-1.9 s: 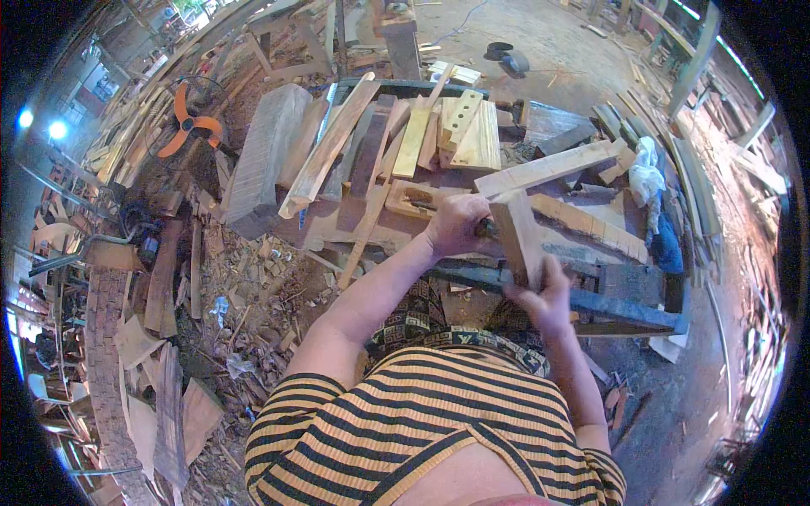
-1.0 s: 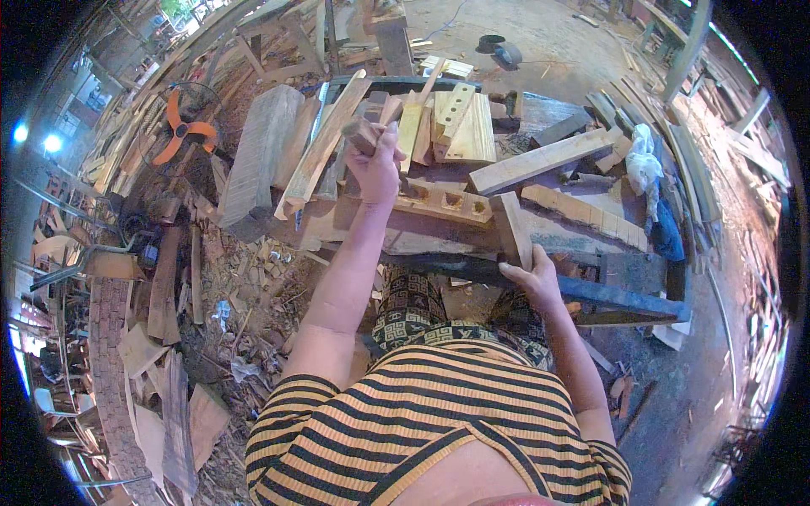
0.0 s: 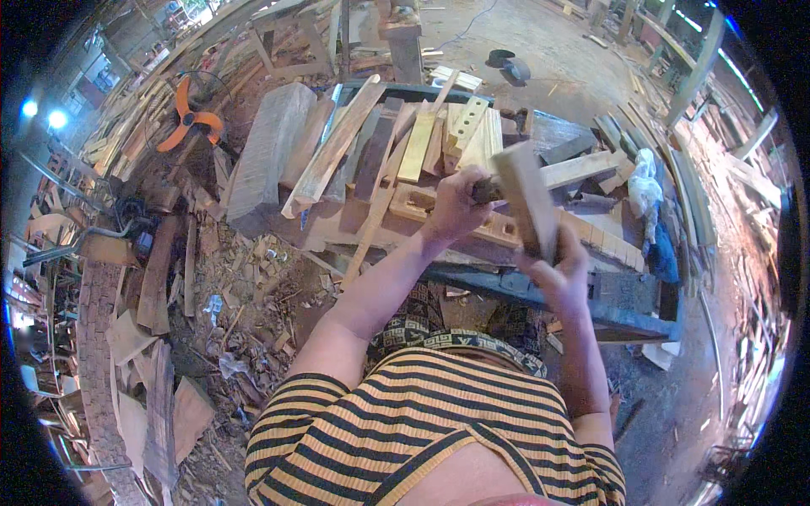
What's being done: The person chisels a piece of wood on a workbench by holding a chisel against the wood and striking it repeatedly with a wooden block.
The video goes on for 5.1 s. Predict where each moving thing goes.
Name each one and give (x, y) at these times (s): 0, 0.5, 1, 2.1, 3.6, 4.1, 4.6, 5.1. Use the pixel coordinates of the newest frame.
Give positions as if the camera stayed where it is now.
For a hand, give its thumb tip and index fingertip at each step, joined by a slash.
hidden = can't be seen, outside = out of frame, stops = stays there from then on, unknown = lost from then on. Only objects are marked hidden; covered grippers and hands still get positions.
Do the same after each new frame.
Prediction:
wooden-handled chisel: (473, 194) (479, 207) (479, 206) (443, 162) (472, 200) (476, 202) (451, 173) (394, 146)
rectangular wooden mallet block: (529, 202) (589, 201) (586, 212) (587, 192) (523, 197) (551, 192) (522, 227) (518, 235)
left hand: (494, 199)/(491, 186) (504, 212)/(501, 196) (502, 213)/(499, 195) (466, 154)/(459, 155) (502, 200)/(496, 186) (500, 205)/(498, 192) (469, 169)/(465, 164) (419, 136)/(412, 145)
right hand: (520, 261)/(533, 234) (557, 253)/(573, 229) (541, 257)/(560, 239) (551, 244)/(565, 229) (522, 246)/(534, 223) (532, 248)/(547, 225) (518, 263)/(531, 248) (510, 270)/(526, 256)

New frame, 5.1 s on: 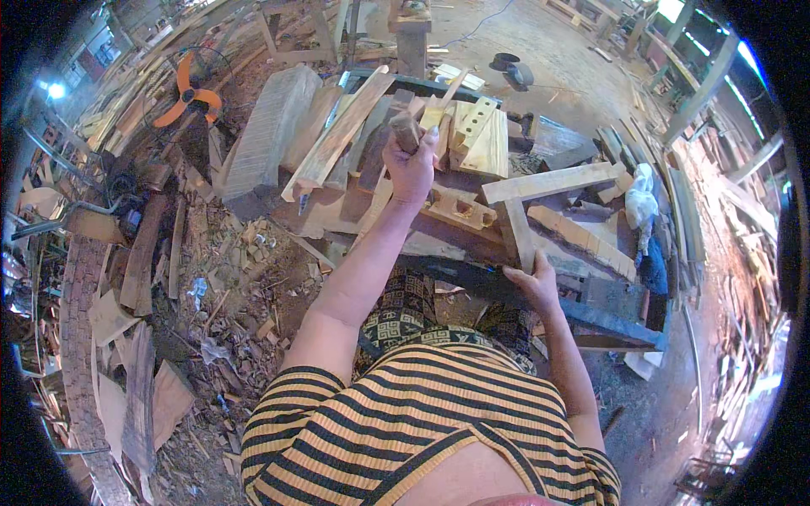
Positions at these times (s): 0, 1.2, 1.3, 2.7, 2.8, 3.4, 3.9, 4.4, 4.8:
wooden-handled chisel: (406, 137) (471, 167) (473, 168) (481, 192) (481, 195) (479, 192) (478, 190) (479, 194) (482, 199)
rectangular wooden mallet block: (516, 237) (544, 152) (562, 152) (558, 187) (533, 197) (564, 191) (582, 200) (532, 201) (540, 206)
left hand: (432, 130)/(424, 138) (486, 174)/(485, 160) (487, 175)/(486, 161) (505, 195)/(502, 178) (506, 196)/(503, 180) (505, 193)/(502, 179) (502, 189)/(500, 178) (504, 197)/(501, 180) (508, 202)/(506, 187)
right hand: (507, 270)/(523, 258) (527, 219)/(539, 191) (536, 217)/(547, 187) (535, 238)/(552, 217) (521, 245)/(537, 226) (537, 237)/(552, 223) (542, 234)/(563, 221) (522, 242)/(541, 220) (519, 253)/(537, 235)

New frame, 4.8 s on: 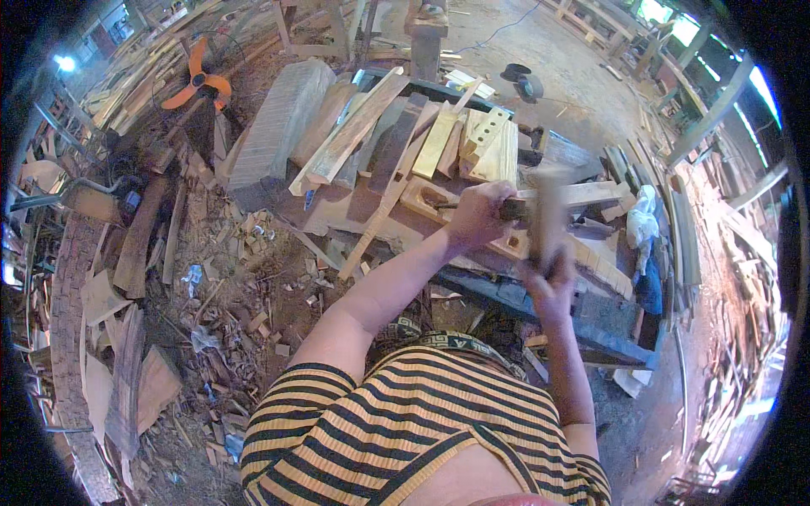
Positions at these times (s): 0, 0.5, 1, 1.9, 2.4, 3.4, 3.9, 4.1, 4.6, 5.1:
wooden-handled chisel: (490, 209) (486, 220) (485, 207) (489, 222) (489, 214) (400, 143) (411, 133) (413, 139) (443, 148) (442, 149)
rectangular wooden mallet block: (547, 220) (537, 231) (542, 226) (550, 239) (524, 243) stops
left hand: (516, 214)/(514, 199) (513, 228)/(517, 209) (509, 214)/(511, 198) (513, 232)/(519, 215) (510, 223)/(513, 206) (419, 124)/(416, 130) (437, 126)/(430, 129) (441, 133)/(434, 138) (470, 151)/(464, 154) (471, 151)/(465, 154)
right hand: (523, 265)/(542, 248) (523, 273)/(540, 254) (521, 271)/(541, 251) (530, 275)/(545, 261) (512, 273)/(531, 263) stops

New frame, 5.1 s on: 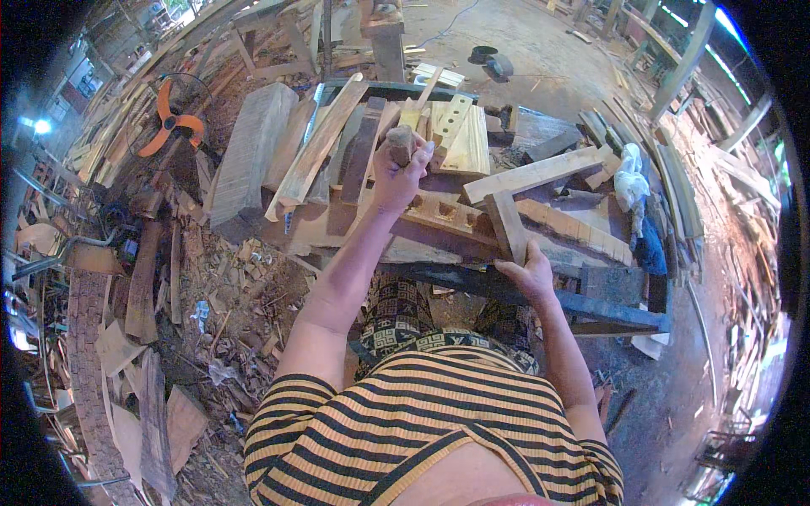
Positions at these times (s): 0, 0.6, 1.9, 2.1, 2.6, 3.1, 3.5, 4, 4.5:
wooden-handled chisel: (401, 149) (457, 198) (464, 211) (464, 210) (463, 209) (462, 205) (464, 210) (456, 207) (362, 154)
rectangular wooden mallet block: (508, 228) (600, 204) (538, 207) (529, 211) (575, 205) (575, 214) (585, 208) (508, 213) (491, 223)
left hand: (431, 146)/(425, 150) (478, 203)/(480, 186) (492, 224)/(493, 204) (487, 225)/(491, 204) (487, 218)/(487, 200) (486, 218)/(489, 193) (483, 220)/(488, 197) (481, 217)/(485, 190) (385, 142)/(380, 142)
right hand: (499, 263)/(520, 248) (539, 241)/(564, 224) (508, 255)/(530, 229) (512, 267)/(529, 241) (523, 256)/(540, 232) (523, 252)/(543, 230) (530, 246)/(549, 224) (492, 257)/(507, 231) (487, 261)/(512, 248)

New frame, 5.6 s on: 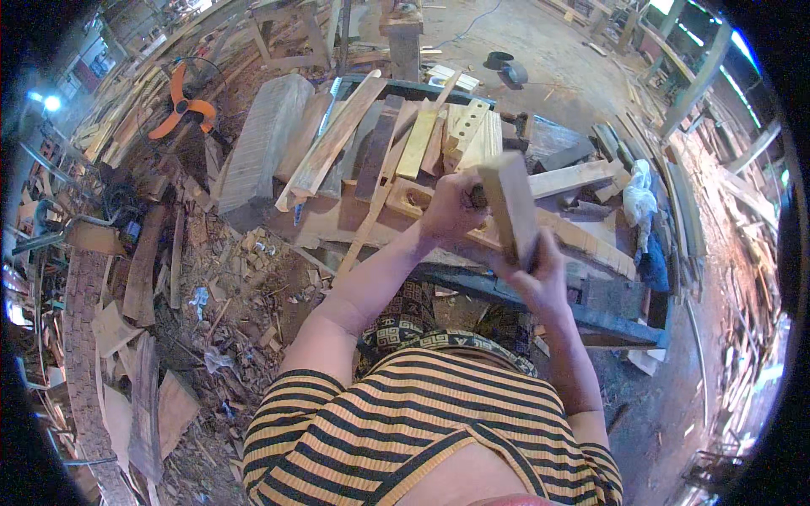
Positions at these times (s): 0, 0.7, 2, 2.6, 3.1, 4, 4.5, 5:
wooden-handled chisel: (463, 199) (472, 207) (423, 158) (464, 197) (460, 206) (421, 159) (455, 190) (463, 200)
rectangular wooden mallet block: (513, 211) (559, 209) (528, 227) (572, 201) (509, 213) (501, 234) (503, 206) (513, 197)
left hand: (493, 206)/(490, 185) (495, 216)/(496, 194) (449, 157)/(445, 151) (481, 203)/(483, 184) (488, 212)/(490, 195) (451, 155)/(445, 150) (477, 194)/(477, 174) (490, 205)/(489, 187)
right hand: (506, 261)/(522, 231) (524, 257)/(540, 232) (518, 274)/(527, 254) (522, 250)/(550, 223) (496, 263)/(510, 236) (495, 265)/(505, 256) (499, 259)/(517, 230) (505, 255)/(522, 228)

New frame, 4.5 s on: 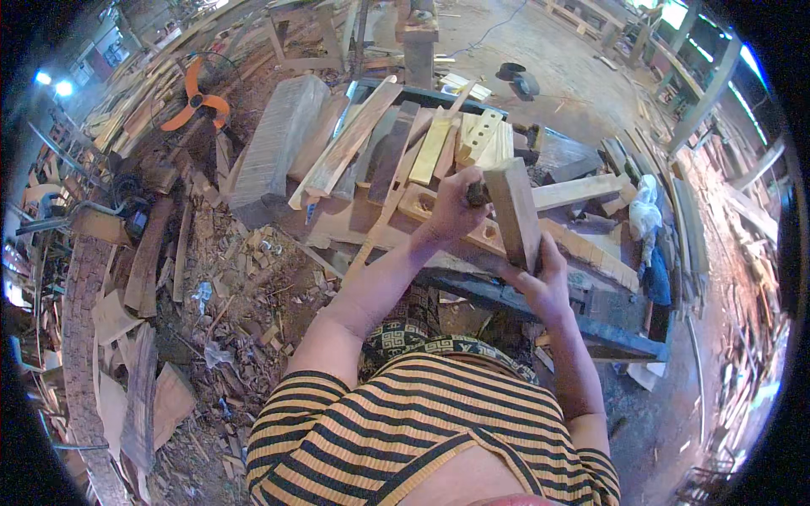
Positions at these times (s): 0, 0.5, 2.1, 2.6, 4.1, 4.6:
wooden-handled chisel: (467, 197) (475, 207) (398, 161) (405, 165) (417, 157) (470, 211)
rectangular wooden mallet block: (514, 215) (524, 206) (509, 246) stops
left hand: (489, 203)/(490, 183) (501, 214)/(501, 196) (419, 144)/(416, 145) (439, 164)/(435, 158) (444, 150)/(442, 153) (498, 209)/(491, 200)
right hand: (508, 266)/(527, 238) (514, 262)/(531, 237) (503, 282)/(519, 261) (501, 282)/(519, 270) stops

